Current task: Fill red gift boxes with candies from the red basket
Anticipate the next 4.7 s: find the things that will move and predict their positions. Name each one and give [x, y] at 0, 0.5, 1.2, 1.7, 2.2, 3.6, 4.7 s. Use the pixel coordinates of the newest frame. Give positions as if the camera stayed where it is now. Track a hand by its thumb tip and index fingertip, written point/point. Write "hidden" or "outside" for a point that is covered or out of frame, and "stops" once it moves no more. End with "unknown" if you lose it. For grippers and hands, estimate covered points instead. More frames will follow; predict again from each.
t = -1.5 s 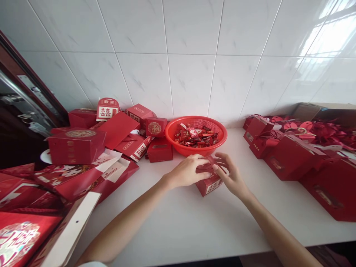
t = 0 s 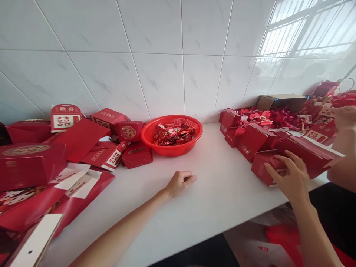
red gift box with white interior: [130, 131] [130, 131] [130, 131] [149, 115] [180, 148] [186, 174] [195, 175]
left hand: [197, 177]/[184, 182] [193, 172]/[186, 181] [141, 129]/[117, 119] [132, 115]/[128, 113] [165, 152]/[175, 153] [173, 160]/[175, 165] [194, 184]/[191, 172]
right hand: [266, 162]/[271, 159] [246, 156]/[250, 148] [177, 200]/[169, 199] [178, 177]/[175, 170] [200, 151]/[197, 141] [183, 160]/[183, 152] [203, 159]/[193, 151]

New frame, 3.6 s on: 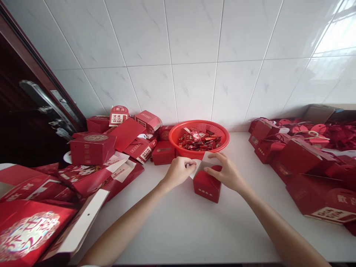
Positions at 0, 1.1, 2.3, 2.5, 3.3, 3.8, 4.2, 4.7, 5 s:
red gift box with white interior: [207, 182] [218, 185] [211, 191] [212, 197] [203, 178] stops
left hand: [197, 165]/[198, 170] [216, 195]/[214, 181] [218, 193]/[208, 193] [220, 223]/[217, 177] [205, 192]/[201, 166] [193, 144]/[194, 143] [194, 155]/[197, 145] [198, 138]/[200, 133] [199, 137]/[203, 129]
right hand: [206, 167]/[207, 159] [230, 170]/[218, 159] [228, 175]/[215, 166] [226, 178]/[214, 171] [217, 161]/[210, 160] [210, 134]/[209, 135] [206, 139]/[204, 139] [208, 138]/[205, 135] [203, 139]/[205, 138]

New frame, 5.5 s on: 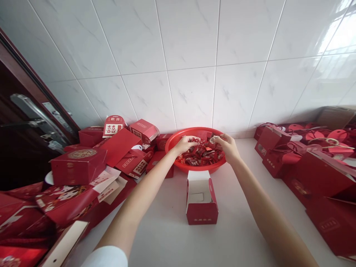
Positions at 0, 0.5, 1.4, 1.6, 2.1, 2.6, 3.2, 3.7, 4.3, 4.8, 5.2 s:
handful of red wrapped candies: [215, 141] [204, 143] [209, 139] [214, 140] [216, 140] [215, 141] [216, 140] stops
left hand: [199, 144]/[202, 140] [201, 142]/[205, 138] [202, 140]/[203, 132] [195, 146]/[197, 147] [194, 168]/[198, 165] [201, 169]/[202, 166] [203, 164]/[207, 161] [200, 143]/[202, 144] [207, 162]/[213, 160] [201, 160]/[203, 161] [196, 146]/[197, 151]
right hand: [212, 139]/[218, 140] [203, 140]/[208, 141] [207, 135]/[210, 138] [213, 133]/[216, 136] [217, 133]/[219, 134] stops

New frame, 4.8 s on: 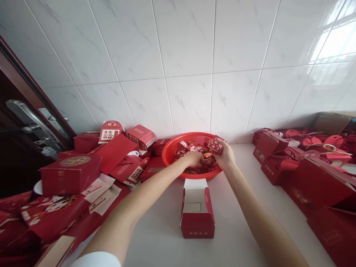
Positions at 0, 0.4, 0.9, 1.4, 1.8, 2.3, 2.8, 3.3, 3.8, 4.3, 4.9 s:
handful of red wrapped candies: [215, 147] [216, 147] [216, 145] [216, 145] [215, 145] [216, 146] [216, 143] [222, 143] stops
left hand: [199, 166]/[200, 168] [194, 152]/[195, 157] [199, 148]/[201, 151] unknown
right hand: [216, 139]/[218, 141] [216, 139]/[219, 140] [216, 139]/[218, 139] [216, 137]/[217, 138] [216, 138]/[217, 140] [214, 138]/[215, 140] [212, 140]/[215, 139] [220, 138]/[226, 139] stops

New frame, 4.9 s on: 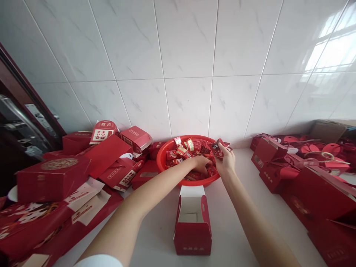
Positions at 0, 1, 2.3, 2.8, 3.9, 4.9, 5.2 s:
handful of red wrapped candies: [220, 149] [219, 149] [219, 149] [218, 149] [217, 146] [213, 150] [217, 158]
left hand: [205, 175]/[211, 170] [202, 166]/[203, 161] [202, 164]/[207, 164] [200, 144]/[206, 142] [206, 150]/[207, 150] unknown
right hand: [217, 142]/[222, 144] [217, 142]/[221, 143] [216, 142]/[220, 145] [215, 142]/[218, 143] [216, 140]/[218, 142] [213, 141]/[214, 142] [207, 151]/[209, 149]

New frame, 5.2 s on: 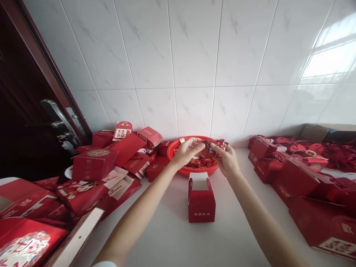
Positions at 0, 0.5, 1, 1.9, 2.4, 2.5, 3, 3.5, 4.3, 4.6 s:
red gift box with white interior: [201, 201] [201, 201] [201, 201] [204, 202] [204, 204] [204, 204] [204, 205] [206, 213] [208, 209] [205, 196]
handful of red wrapped candies: [217, 148] [206, 154] [207, 157] [207, 177] [203, 188] [202, 188] [204, 187] [205, 196] [209, 200] [210, 186]
left hand: [204, 144]/[203, 143] [204, 160]/[198, 147] [203, 168]/[199, 155] [190, 186]/[193, 191] [195, 213]/[202, 183] [194, 213]/[202, 182] [193, 215]/[202, 184] [192, 217]/[201, 187] [198, 189]/[212, 184] [196, 177]/[204, 183]
right hand: [211, 143]/[212, 143] [203, 150]/[202, 148] [202, 154]/[206, 149] [198, 177]/[203, 175] [196, 193]/[195, 187] [195, 195]/[196, 188] [202, 193]/[198, 187] [201, 207]/[198, 196] [212, 218]/[204, 205] [210, 192]/[209, 193]

